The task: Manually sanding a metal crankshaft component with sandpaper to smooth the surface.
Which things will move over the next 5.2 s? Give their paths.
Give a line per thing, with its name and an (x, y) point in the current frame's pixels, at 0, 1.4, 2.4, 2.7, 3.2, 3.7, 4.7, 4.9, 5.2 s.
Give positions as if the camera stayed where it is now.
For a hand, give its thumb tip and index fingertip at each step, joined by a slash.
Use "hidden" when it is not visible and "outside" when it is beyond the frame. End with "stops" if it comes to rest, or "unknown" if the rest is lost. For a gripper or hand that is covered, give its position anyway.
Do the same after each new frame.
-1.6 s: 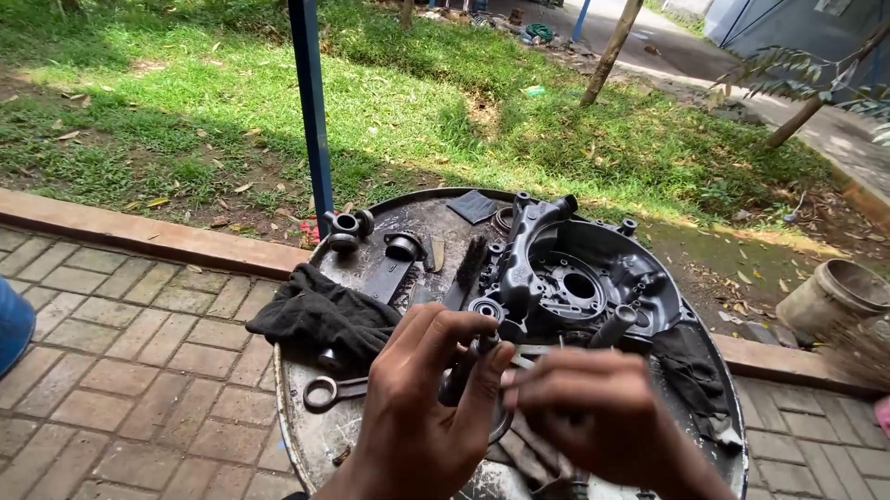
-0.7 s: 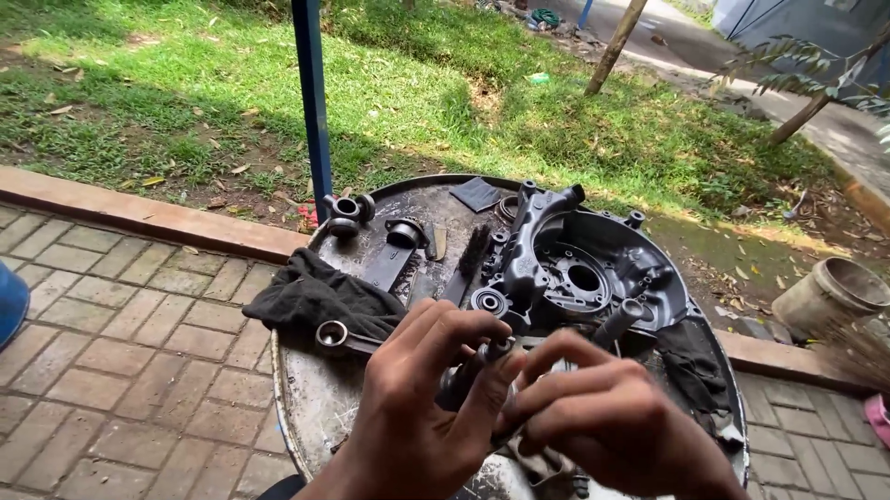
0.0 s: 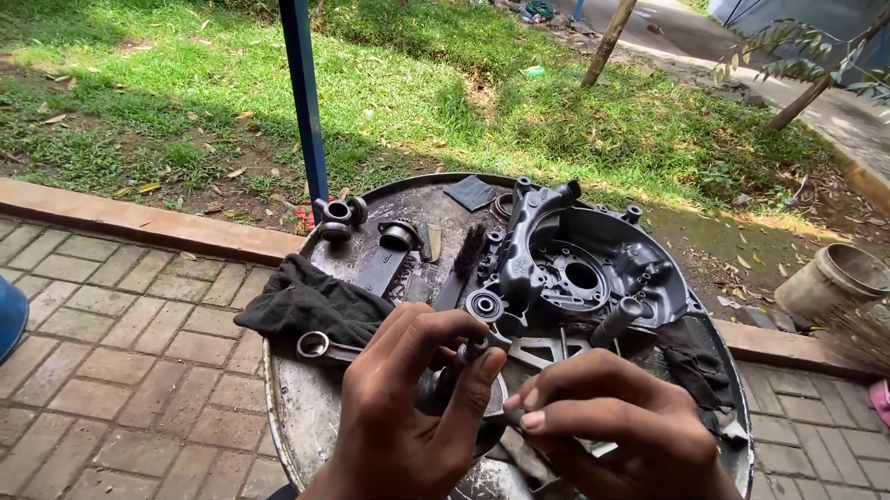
small folded piece of sandpaper: (513, 414) (510, 400) (507, 418) (509, 408) (513, 394) (491, 378) (495, 406) (484, 450) (492, 429)
left hand: (492, 355)/(482, 342) (488, 362)/(480, 343) (486, 383)/(488, 352) (489, 382)/(493, 358) (464, 370)/(471, 350) (469, 367)/(472, 345) (472, 375)/(478, 347) (468, 372)/(474, 346) (485, 380)/(490, 356)
right hand: (527, 441)/(530, 427) (516, 432)/(539, 424) (514, 439)/(518, 435) (519, 426)/(519, 422) (522, 426)/(521, 416) (520, 389)/(520, 397) (518, 410)/(516, 415) (531, 472)/(522, 464) (524, 426)/(523, 427)

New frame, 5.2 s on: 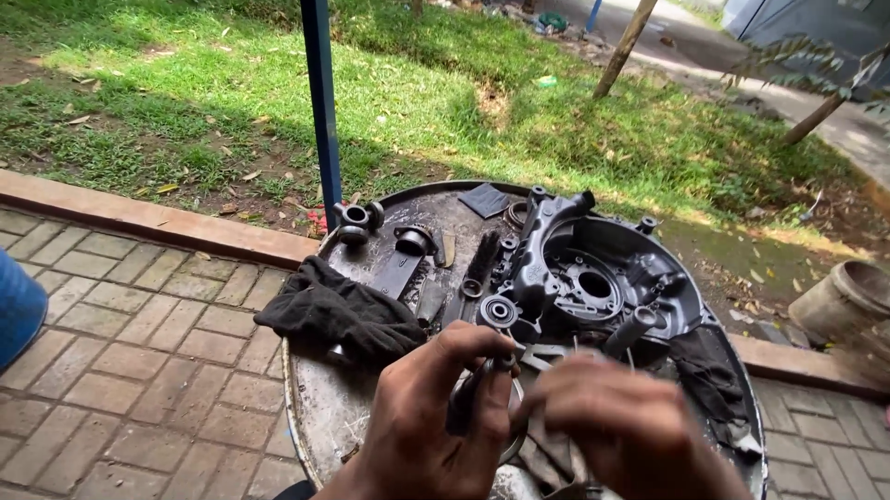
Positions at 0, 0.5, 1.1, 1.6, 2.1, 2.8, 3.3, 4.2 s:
metal crankshaft with connecting rod: (464, 411) (464, 408) (479, 410) (468, 413) (466, 414) (457, 411) (469, 416) (493, 420)
small folded piece of sandpaper: (509, 426) (519, 397) hidden hidden (518, 383) (504, 445) hidden hidden
left hand: (504, 377)/(509, 353) (502, 372)/(509, 349) (505, 372)/(516, 359) (502, 382)/(513, 361) (494, 379)/(508, 356) (488, 378)/(499, 359) (507, 386)/(521, 372) (530, 390)/(538, 371)
right hand: (540, 424)/(539, 425) (547, 394)/(546, 406) (540, 424)/(523, 414) (534, 414)/(530, 414) (553, 397)/(543, 400) (531, 486)/(518, 468) (539, 495)/(556, 493) (580, 448)/(569, 454)

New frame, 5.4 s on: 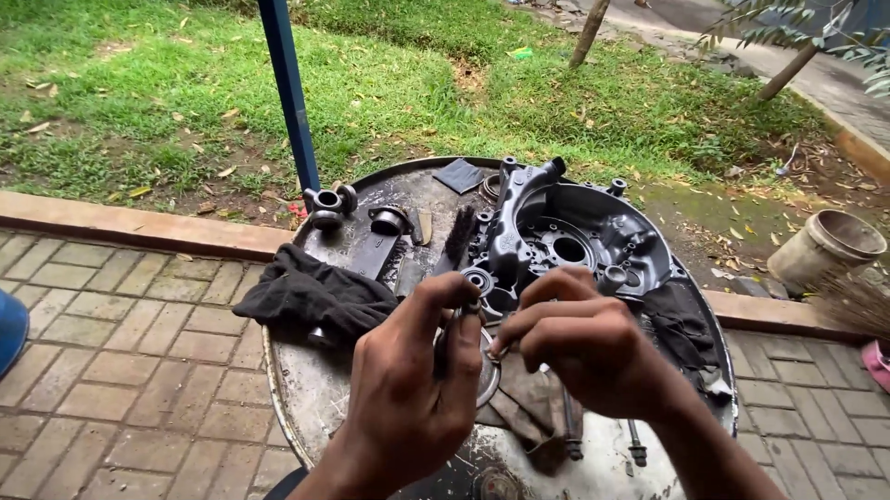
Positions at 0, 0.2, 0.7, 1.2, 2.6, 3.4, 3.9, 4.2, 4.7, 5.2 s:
metal crankshaft with connecting rod: (448, 361) (459, 362) (468, 376) (473, 384) (440, 353) (435, 328) (430, 319) (429, 316) (449, 329) (454, 359)
small folded piece of sandpaper: (494, 356) (500, 369) (537, 292) (548, 265) (548, 264) (534, 278) (530, 286) (529, 288) (526, 297) hidden
left hand: (472, 322)/(474, 302) (483, 322)/(487, 301) (478, 329)/(484, 310) (482, 352)/(486, 322) (529, 288)/(462, 289) (512, 234)/(468, 266) (484, 193)/(480, 252) (480, 185)/(472, 249) (523, 237)/(482, 274) (558, 271)/(509, 294)
right hand: (540, 336)/(536, 367) (521, 359)/(516, 389) (549, 286)/(547, 300) (557, 269)/(544, 252) (544, 280)/(536, 240) (534, 295)/(518, 264) (529, 304)/(514, 272) (529, 306)/(513, 275) (519, 319)/(523, 289) (518, 332)/(512, 332)

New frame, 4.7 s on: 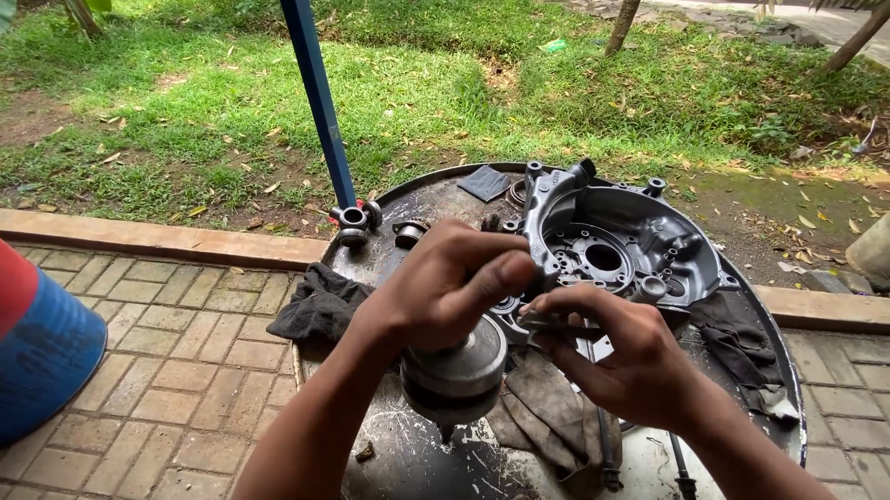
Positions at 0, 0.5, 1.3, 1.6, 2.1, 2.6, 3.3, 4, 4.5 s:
metal crankshaft with connecting rod: (453, 367) (460, 399) (460, 409) (460, 412) (457, 410) (456, 408) (458, 407) (458, 406) (454, 390)
left hand: (529, 268)/(492, 303) (570, 304)/(519, 326) (575, 291)/(529, 315) (575, 294)/(530, 320) (566, 291)/(523, 314) (568, 289)/(523, 314) (561, 290)/(522, 315) (571, 292)/(528, 320) (562, 271)/(525, 303)
right hand: (539, 345)/(541, 313) (535, 362)/(529, 361) (536, 366)/(541, 373) (542, 361)/(543, 371) (544, 355)/(518, 359) (542, 358)/(519, 357) (543, 352)/(523, 355) (554, 343)/(528, 362) (542, 352)/(526, 359)

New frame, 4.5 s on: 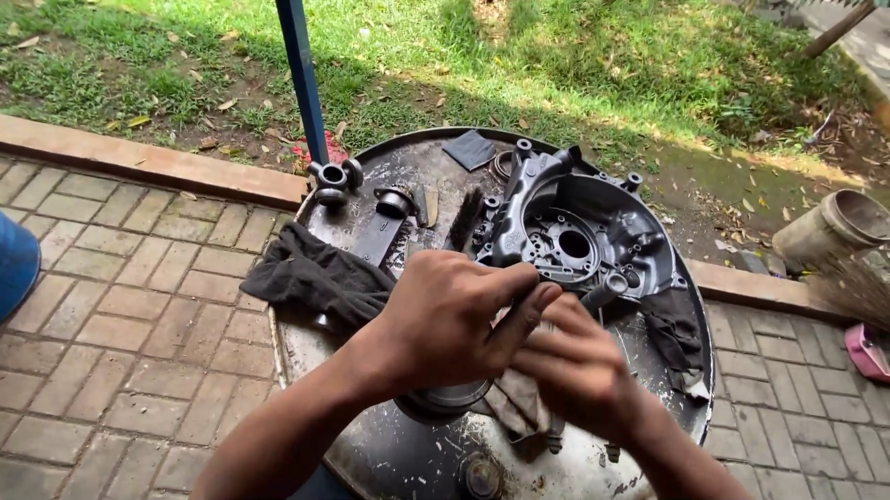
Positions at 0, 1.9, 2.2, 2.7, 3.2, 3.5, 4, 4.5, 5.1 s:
metal crankshaft with connecting rod: (442, 389) (440, 389) (427, 396) (434, 397) (439, 402) (439, 401) (438, 406) stops
small folded piece of sandpaper: hidden hidden (476, 396) (478, 405) (496, 314) (541, 310) hidden hidden hidden
left hand: (551, 293)/(512, 314) (554, 326)/(528, 318) (549, 326)/(507, 326) (554, 324)/(512, 321) (553, 333)/(516, 328) (557, 339)/(510, 331) (555, 343)/(511, 334) (556, 340)/(503, 337) (558, 326)/(512, 332)
right hand: (521, 358)/(505, 358) (510, 366)/(508, 378) (500, 379)/(473, 370) (494, 387)/(483, 390) (516, 322)/(503, 314) (553, 333)/(544, 332) (520, 378)/(506, 371) (522, 369)/(515, 368) (526, 365)/(498, 372)

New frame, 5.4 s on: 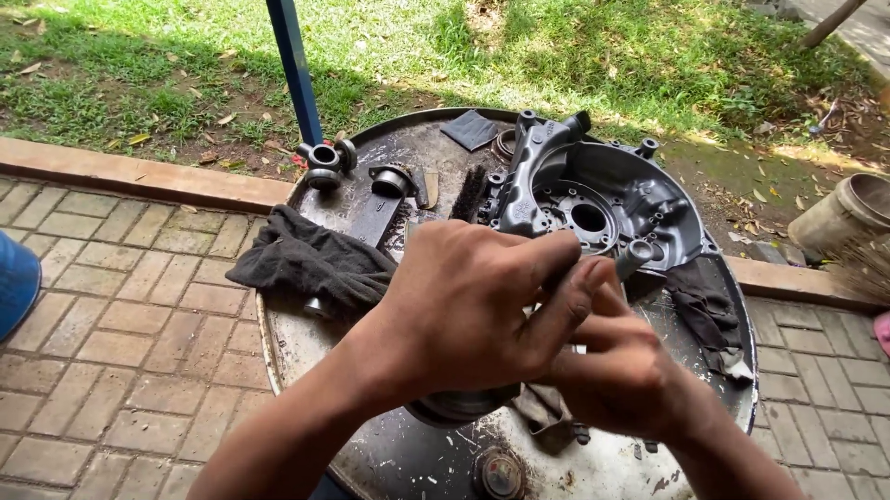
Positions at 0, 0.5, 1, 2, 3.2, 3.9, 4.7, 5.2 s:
metal crankshaft with connecting rod: (459, 397) (466, 388) (473, 386) (467, 384) (457, 384) (450, 372) (459, 387) (468, 391)
left hand: (601, 273)/(546, 298) (601, 266)/(546, 283) (602, 261)/(548, 280) (589, 259)/(546, 277) (584, 264)/(564, 261) (572, 240)/(541, 242) (592, 266)/(553, 268) (597, 273)/(563, 278)
right hand: (554, 341)/(537, 359) (575, 321)/(530, 344) (565, 309)/(553, 345) (555, 326)/(551, 345) (556, 312)/(540, 337) (545, 334)/(516, 334) (549, 343)/(526, 354) (559, 355)/(523, 360)

